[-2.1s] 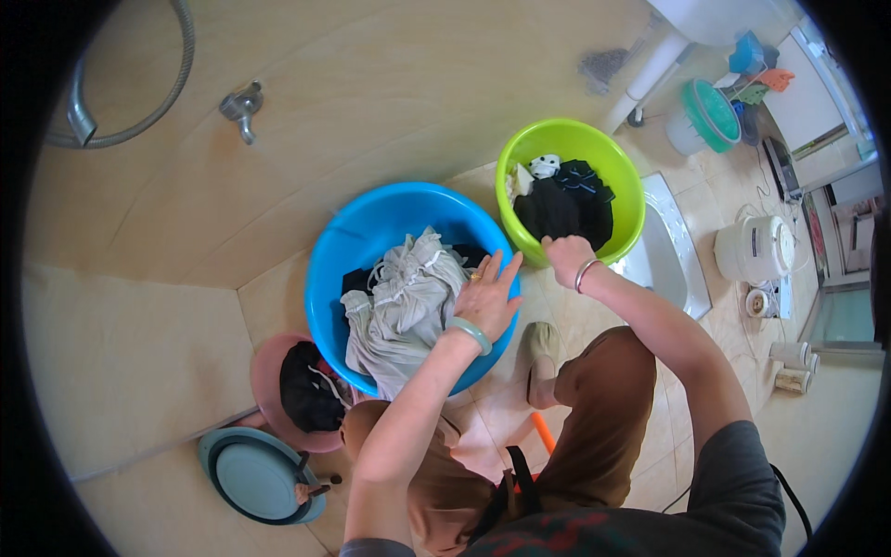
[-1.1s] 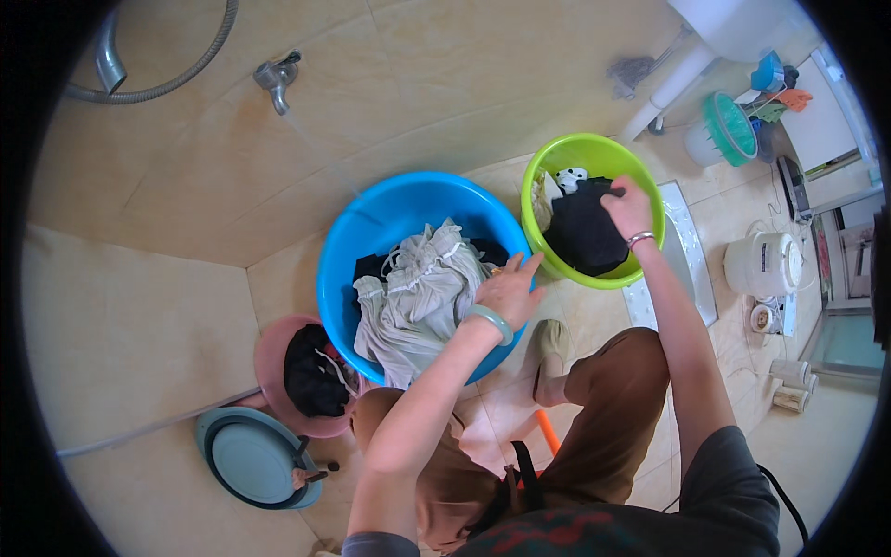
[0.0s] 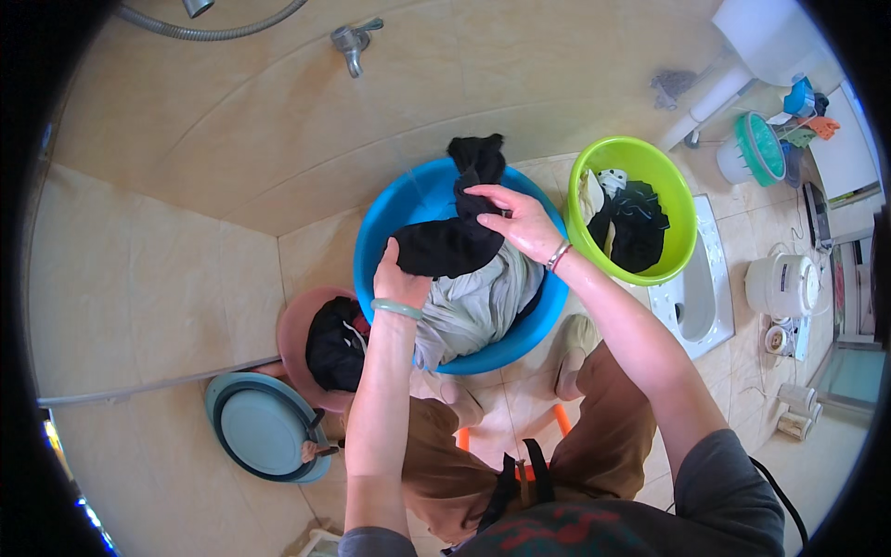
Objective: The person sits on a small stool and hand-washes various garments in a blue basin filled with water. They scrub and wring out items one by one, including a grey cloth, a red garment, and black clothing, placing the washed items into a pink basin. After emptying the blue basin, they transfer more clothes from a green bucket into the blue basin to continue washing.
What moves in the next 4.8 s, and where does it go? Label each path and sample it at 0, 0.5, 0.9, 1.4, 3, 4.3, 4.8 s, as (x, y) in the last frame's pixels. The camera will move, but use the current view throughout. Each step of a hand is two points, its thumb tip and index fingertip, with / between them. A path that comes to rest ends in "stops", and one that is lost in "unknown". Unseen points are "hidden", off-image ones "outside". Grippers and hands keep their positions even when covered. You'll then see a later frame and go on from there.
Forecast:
black garment: (457, 234) (471, 206) stops
navy garment with blue stripes: (639, 216) (639, 216) (633, 217) (637, 212) (497, 264) (529, 273) (529, 273)
dark navy garment: hidden hidden (621, 227) (621, 227) (621, 227) (643, 171) (509, 230)
left hand: (386, 238)/(413, 225) (396, 227)/(406, 229) (449, 223)/(455, 213) (487, 220)/(495, 209) (499, 248)/(477, 268) (552, 241)/(546, 234) (455, 220)/(481, 207)
right hand: (482, 220)/(469, 194) (539, 194)/(534, 187) (630, 227)/(642, 205) (627, 224)/(625, 215) (521, 249)/(515, 236) (682, 142)/(662, 138) (549, 219)/(544, 199)

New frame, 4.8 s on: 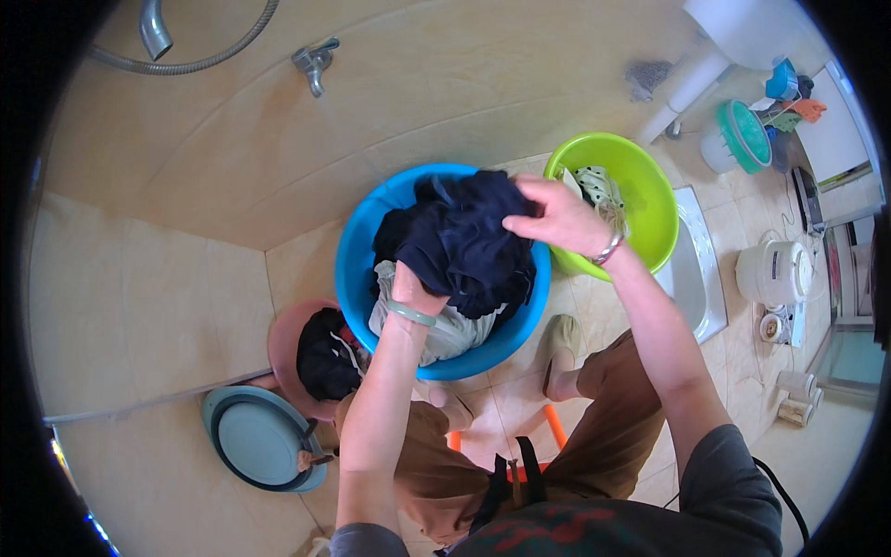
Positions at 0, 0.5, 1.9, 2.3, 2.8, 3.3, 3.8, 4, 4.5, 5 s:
dark navy garment: (466, 240) (411, 257) (399, 245) stops
pale pink-white garment: (569, 185) (569, 185) (577, 147) (477, 209) stops
beige-pink garment: (611, 217) (611, 217) (611, 217) (611, 217) (608, 227) (607, 231) (609, 183) (613, 144) (457, 232) (443, 303)
left hand: (421, 230)/(447, 216) (360, 264)/(375, 262) (457, 225)/(465, 215) (448, 222)/(456, 213) (449, 217)/(447, 204) (467, 218)/(474, 209) (481, 217)/(490, 209) (483, 219)/(492, 212) (445, 230)/(450, 228) (460, 276)/(444, 270)
right hand: (511, 225)/(506, 205) (453, 236)/(448, 232) (595, 126)/(583, 131) (509, 191)/(503, 172) (552, 186)/(551, 188) (591, 225)/(600, 227) (626, 145)/(625, 144) (648, 128)/(633, 115) (496, 238)/(502, 229) (530, 206)/(535, 206)

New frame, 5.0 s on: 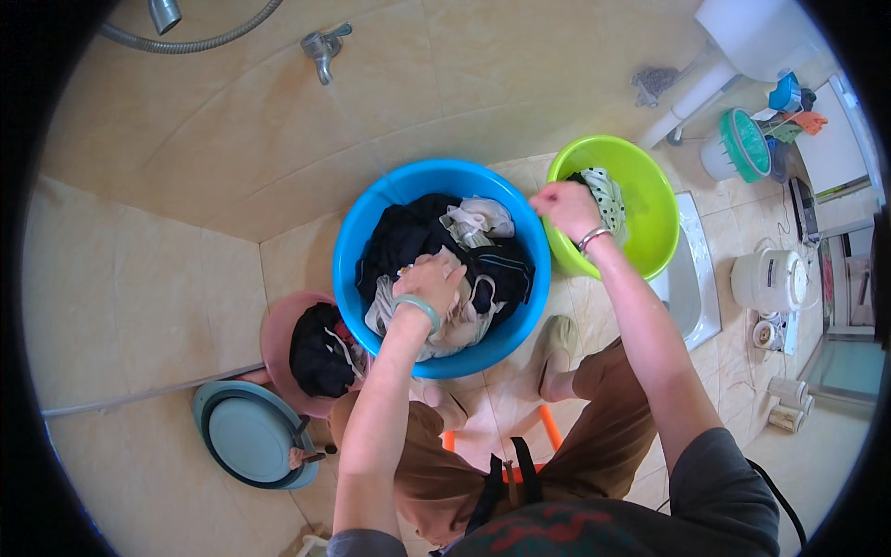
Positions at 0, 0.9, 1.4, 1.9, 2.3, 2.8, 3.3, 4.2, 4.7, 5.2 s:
beige-pink garment: (448, 299) (462, 312) stops
black garment: (575, 181) (593, 170) (501, 212) (408, 233) (411, 239) (409, 220) stops
white polka-dot garment: (601, 192) (601, 192) (601, 192) (601, 192) (601, 192) (585, 187) (595, 194) (489, 222) (498, 239) (500, 216)
left hand: (465, 272)/(448, 265) (524, 246)/(518, 238) (476, 209)/(482, 199) (400, 234)/(383, 229) (396, 240)/(374, 234) (442, 236)/(431, 220) (474, 228)/(471, 214) (458, 218)/(463, 203) (457, 215)/(452, 200) (491, 219)/(493, 208)
right hand: (537, 204)/(541, 205) (614, 151)/(609, 149) (534, 194)/(539, 182) (445, 242)/(441, 223) (517, 172)/(512, 172) (582, 203)/(614, 179) (614, 184)/(621, 194) (523, 219)/(523, 206) (539, 186)/(533, 184) (570, 217)/(572, 203)

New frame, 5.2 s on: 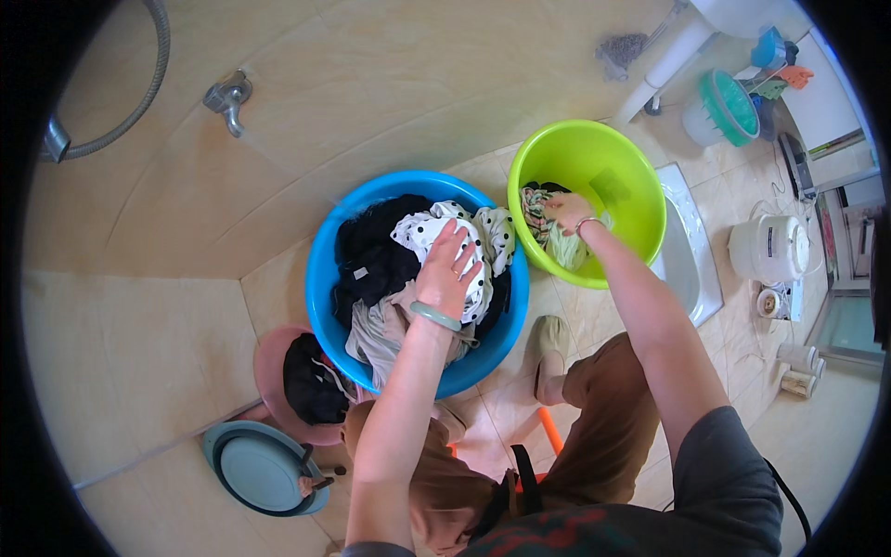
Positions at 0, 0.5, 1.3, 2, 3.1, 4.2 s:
pink striped garment: (537, 212) (544, 212) (551, 267) (405, 335) (382, 309) (382, 309)
white and yellow garment: (565, 246) (565, 246) (565, 246) (565, 246) (576, 237) (482, 240)
left hand: (449, 238)/(453, 222) (473, 234)/(479, 222) (448, 229)/(491, 215) (388, 284)/(385, 267) (465, 248)/(468, 238) (381, 248)/(406, 221)
right hand: (543, 213)/(546, 195) (555, 191)/(556, 200) (704, 114)/(642, 93) (442, 301)/(431, 287) (577, 232)/(575, 226) (617, 147)/(595, 125)

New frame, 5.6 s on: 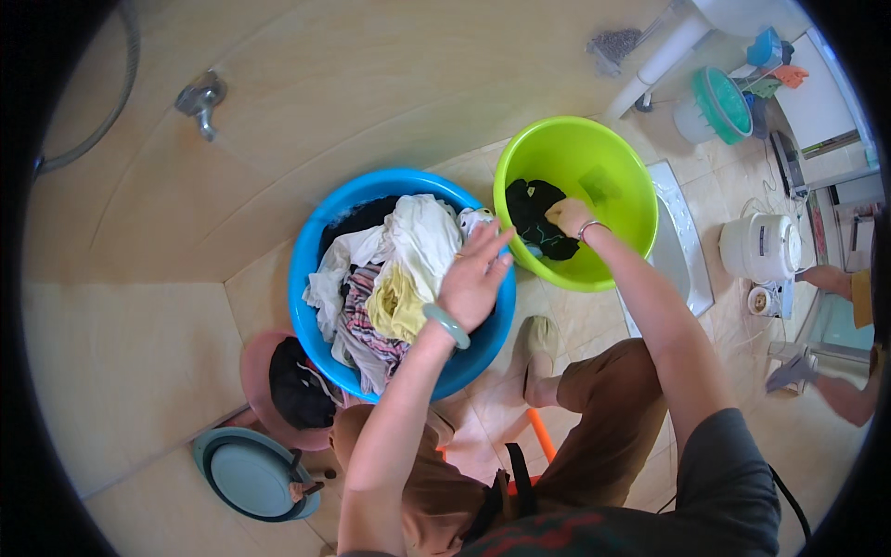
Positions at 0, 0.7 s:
black garment with teal trim: (539, 219) (561, 191)
right hand: (548, 219)/(547, 216) (589, 155)/(583, 160)

